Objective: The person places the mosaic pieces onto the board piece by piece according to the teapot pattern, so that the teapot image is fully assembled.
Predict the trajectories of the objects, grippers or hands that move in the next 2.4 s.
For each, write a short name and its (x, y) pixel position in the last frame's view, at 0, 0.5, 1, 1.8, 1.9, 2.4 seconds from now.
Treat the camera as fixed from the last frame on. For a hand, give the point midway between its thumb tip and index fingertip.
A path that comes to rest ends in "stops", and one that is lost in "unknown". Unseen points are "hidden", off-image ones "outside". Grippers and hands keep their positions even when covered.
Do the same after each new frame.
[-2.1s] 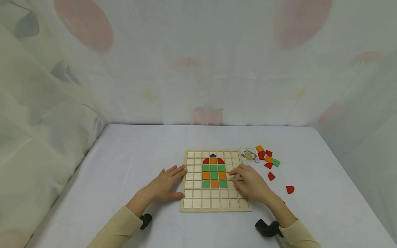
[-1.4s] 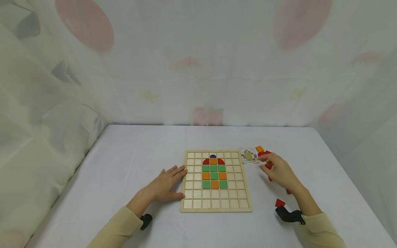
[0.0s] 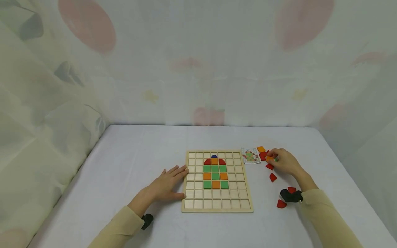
orange square tile: (270, 158) (269, 158) (269, 158) (263, 161) (260, 163) (241, 172)
right hand: (265, 160) (265, 159) (265, 159) (259, 163) (256, 165) (236, 175)

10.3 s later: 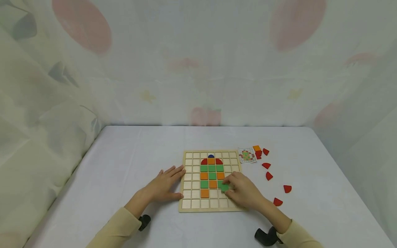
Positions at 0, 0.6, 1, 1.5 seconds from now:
green square tile: (225, 187) (214, 193) (214, 193) hidden
right hand: (220, 190) (209, 194) (209, 195) unknown

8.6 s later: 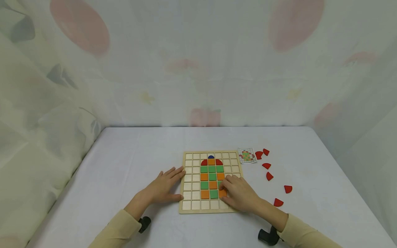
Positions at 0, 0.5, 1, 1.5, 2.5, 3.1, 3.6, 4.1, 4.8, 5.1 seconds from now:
red quarter-circle tile: (267, 165) (267, 165) (267, 165) (267, 165) (268, 164) (268, 164) (267, 163) (267, 163) (252, 163) (241, 165)
right hand: (216, 196) (226, 183) (249, 167) (264, 163) (263, 166) (262, 166) (262, 166) (262, 164) (246, 164) (235, 167)

